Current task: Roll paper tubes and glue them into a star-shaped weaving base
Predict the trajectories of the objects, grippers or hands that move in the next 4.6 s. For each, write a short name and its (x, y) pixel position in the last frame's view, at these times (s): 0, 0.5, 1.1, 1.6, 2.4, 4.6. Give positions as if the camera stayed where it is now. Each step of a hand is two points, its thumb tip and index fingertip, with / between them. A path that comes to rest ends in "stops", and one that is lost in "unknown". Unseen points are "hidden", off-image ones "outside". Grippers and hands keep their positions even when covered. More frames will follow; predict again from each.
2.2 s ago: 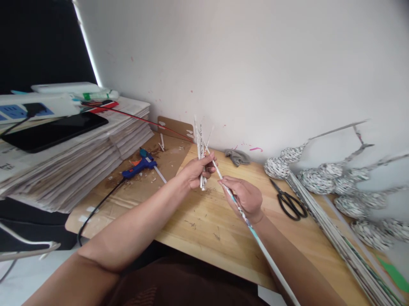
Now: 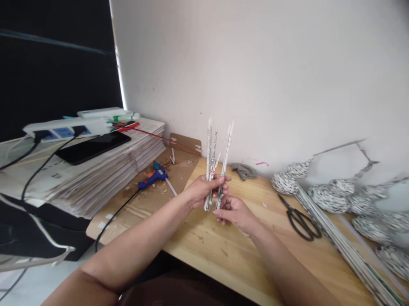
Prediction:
blue hot glue gun: (153, 177) (153, 177) (155, 172) (166, 171) (170, 183) (288, 279)
bunch of folded paper tubes: (210, 165) (175, 149) (35, 161) (83, 160) (124, 155) hidden
rolled newspaper tube: (223, 174) (191, 170) (80, 184) (113, 181) (143, 170) hidden
left hand: (226, 179)/(229, 180) (191, 174)/(194, 176) (81, 205)/(95, 202) (117, 187)/(123, 187) (151, 168)/(150, 170) unknown
right hand: (213, 212)/(219, 208) (186, 210)/(191, 208) (139, 179)/(146, 182) (157, 190)/(174, 187) (165, 205)/(168, 200) (263, 290)/(264, 281)

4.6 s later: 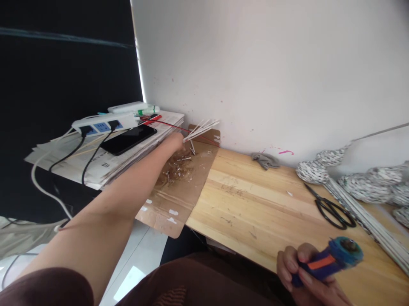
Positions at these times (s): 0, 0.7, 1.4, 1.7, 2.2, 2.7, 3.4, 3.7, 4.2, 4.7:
blue hot glue gun: (327, 261) (339, 270) (312, 222) (293, 217) (283, 205) (267, 201) (262, 199) stops
bunch of folded paper tubes: hidden (244, 168) (264, 145) (273, 149) (269, 146) (280, 150) (286, 150) (286, 151) (242, 133) (246, 152)
rolled newspaper tube: hidden hidden (248, 179) (247, 182) (243, 183) (242, 185) (241, 185) (241, 185) (241, 189) (239, 191)
right hand: (302, 268)/(302, 261) (298, 260)/(301, 255) (302, 235)/(290, 229) (283, 226)/(281, 232) (279, 213)/(278, 224) (262, 209)/(264, 211) (258, 206)/(263, 213) stops

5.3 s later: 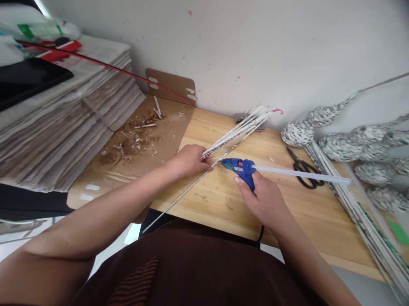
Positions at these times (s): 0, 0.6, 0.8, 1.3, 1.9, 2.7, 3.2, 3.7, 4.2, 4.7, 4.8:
blue hot glue gun: (242, 169) (267, 165) (282, 167) (274, 159) (257, 160) (277, 157) (279, 157) (265, 156) (272, 170) (332, 200) (350, 209)
bunch of folded paper tubes: (231, 136) (219, 125) (206, 122) (213, 131) (220, 128) (205, 120) (217, 116) (214, 112) (211, 114) (206, 114) (206, 115)
rolled newspaper tube: hidden hidden hidden (218, 148) (219, 179) (223, 165) (228, 159) (223, 158) stops
left hand: (210, 168)/(206, 165) (215, 156)/(208, 157) (210, 136)/(212, 145) (225, 149)/(226, 149) (236, 147)/(232, 152) (222, 127)/(222, 134) (225, 131)/(216, 136) (218, 130)/(212, 133) (214, 131)/(209, 133) (210, 129)/(206, 132) (210, 129)/(206, 133)
right hand: (238, 179)/(243, 181) (259, 176)/(253, 175) (260, 177)/(262, 172) (249, 172)/(250, 165) (236, 174)/(235, 168) (252, 164)/(253, 162) (253, 163)/(255, 160) (242, 163)/(245, 159) (248, 178)/(250, 176) (291, 203)/(298, 199) (306, 210)/(313, 206)

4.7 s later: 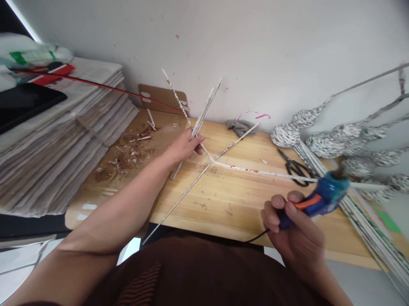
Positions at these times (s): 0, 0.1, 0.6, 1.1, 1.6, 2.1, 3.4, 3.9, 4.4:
blue hot glue gun: (320, 198) (336, 204) (350, 226) (235, 159) (227, 158) (221, 161) (221, 164) (244, 174) (249, 182)
bunch of folded paper tubes: (199, 125) (199, 125) (199, 127) (198, 131) (198, 131) (197, 133) (137, 84) (216, 147) (218, 150)
rolled newspaper tube: (217, 164) (218, 164) (216, 166) (214, 165) (211, 163) (209, 163) (203, 158) (217, 171) (220, 173)
left hand: (204, 138)/(201, 142) (204, 139)/(201, 142) (203, 140)/(201, 143) (204, 142)/(201, 142) (203, 143)/(201, 142) (203, 144)/(199, 145) (156, 105)/(158, 122) (208, 161)/(208, 160) (210, 163)/(210, 164)
right hand: (285, 204)/(291, 200) (299, 209)/(305, 204) (294, 201)/(285, 194) (219, 171)/(217, 171) (214, 171)/(215, 176) (212, 174)/(211, 177) (214, 178)/(212, 181) (233, 188)/(228, 189) (237, 195)/(233, 194)

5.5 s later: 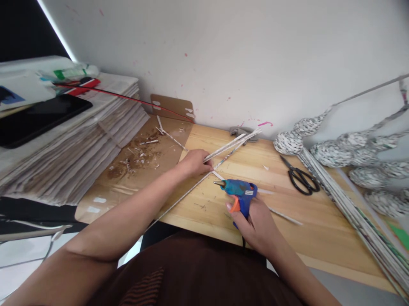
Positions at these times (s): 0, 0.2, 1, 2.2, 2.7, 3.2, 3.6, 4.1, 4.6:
blue hot glue gun: (241, 193) (246, 189) (260, 184) (233, 173) (232, 173) (231, 172) (230, 174) (263, 167) (265, 161)
bunch of folded paper tubes: (217, 152) (216, 153) (207, 141) (194, 151) (194, 151) (194, 150) (194, 150) (185, 143) (193, 144)
rolled newspaper tube: (219, 175) (218, 176) (216, 178) (208, 172) (209, 173) stops
rolled newspaper tube: hidden hidden hidden hidden hidden hidden hidden (193, 145) (207, 142)
left hand: (212, 169)/(210, 168) (214, 169)/(211, 168) (208, 158)/(208, 158) (200, 155)/(203, 156) (201, 155)/(204, 157) (201, 156)/(204, 156) (202, 154)/(204, 156) (194, 142)/(201, 143) (208, 152)/(211, 152)
right hand: (231, 205)/(228, 204) (233, 203)/(231, 204) (239, 198)/(235, 195) (228, 182)/(235, 190) (228, 182)/(234, 186) (229, 181)/(234, 183) (229, 183)/(234, 184) (248, 176)/(247, 175) (253, 165)/(246, 162)

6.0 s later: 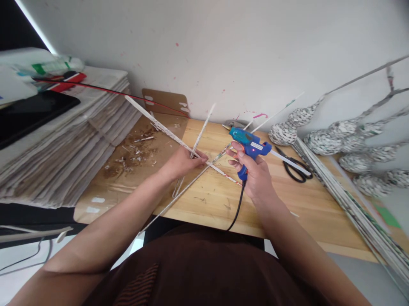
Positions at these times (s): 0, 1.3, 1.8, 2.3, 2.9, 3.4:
blue hot glue gun: (249, 145) (222, 151) (218, 151) (229, 150) (220, 151) (227, 152)
bunch of folded paper tubes: (194, 150) (194, 152) (149, 152) (72, 132) (174, 156) (189, 190)
rolled newspaper tube: (211, 162) (208, 163) (203, 162) (205, 165) stops
left hand: (208, 160)/(207, 160) (205, 162)/(205, 163) (172, 163)/(172, 157) (109, 159)/(114, 150) (182, 144)/(192, 161) (200, 189)/(200, 188)
right hand: (238, 152)/(235, 146) (213, 159)/(214, 155) (210, 161)/(211, 157) (219, 156)/(221, 154) (211, 159)/(212, 158) (216, 156)/(219, 154)

